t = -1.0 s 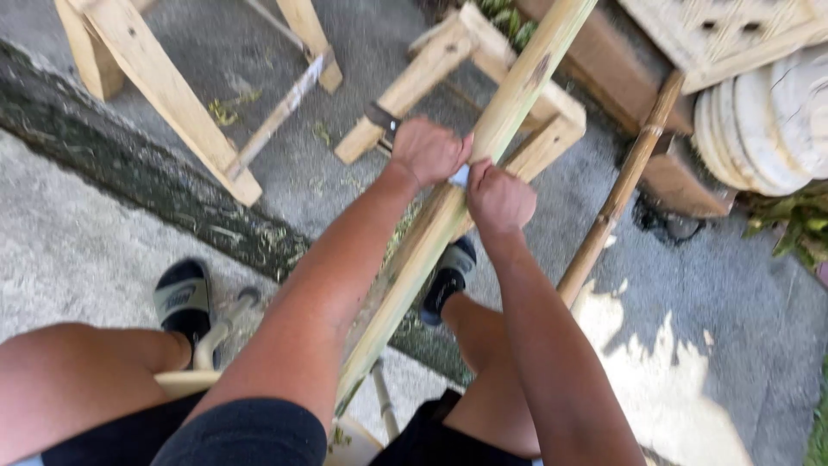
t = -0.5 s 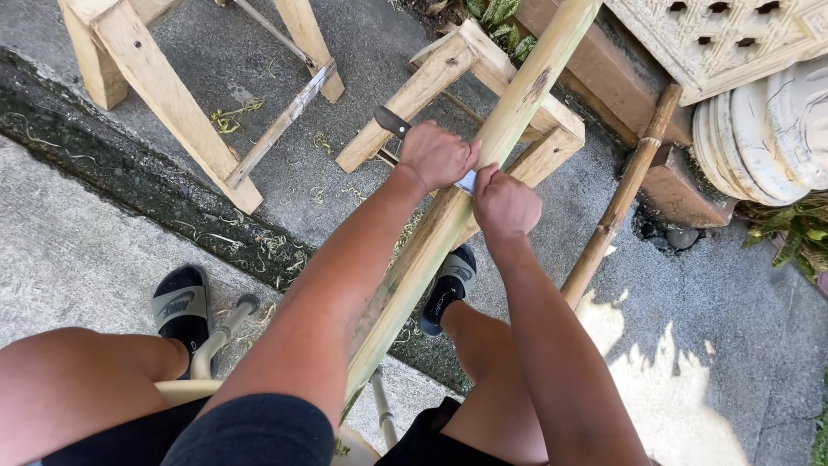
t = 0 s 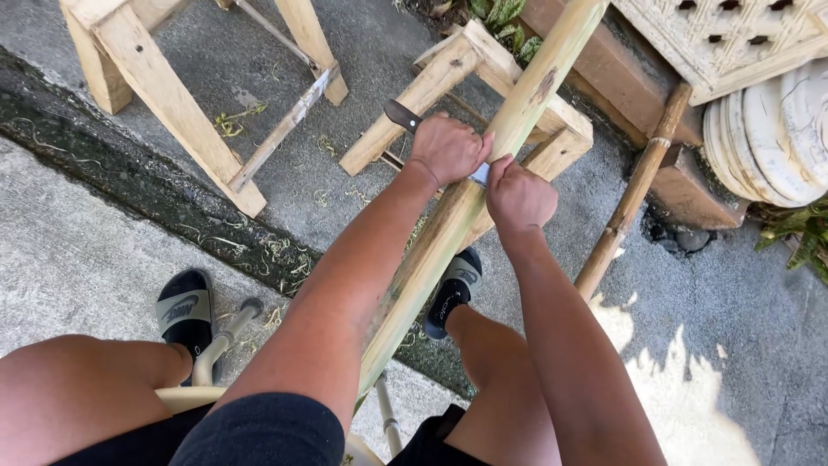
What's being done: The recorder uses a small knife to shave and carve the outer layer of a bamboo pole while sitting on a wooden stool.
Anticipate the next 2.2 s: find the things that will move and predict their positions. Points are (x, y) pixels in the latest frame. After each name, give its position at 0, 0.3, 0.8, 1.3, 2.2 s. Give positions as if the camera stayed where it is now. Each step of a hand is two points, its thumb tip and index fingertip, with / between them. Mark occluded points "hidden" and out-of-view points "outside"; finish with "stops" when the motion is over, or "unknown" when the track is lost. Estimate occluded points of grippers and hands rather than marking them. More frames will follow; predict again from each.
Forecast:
small knife with dark handle: (455, 157) (455, 158) (455, 160) (442, 166) (451, 173)
left hand: (491, 139)/(454, 170) (490, 137)/(456, 167) (492, 138)/(454, 168) (481, 150)/(446, 177) (486, 160)/(449, 187)
right hand: (507, 154)/(503, 186) (505, 155)/(502, 191) (506, 157)/(502, 194) (494, 164)/(491, 194) (499, 173)/(496, 203)

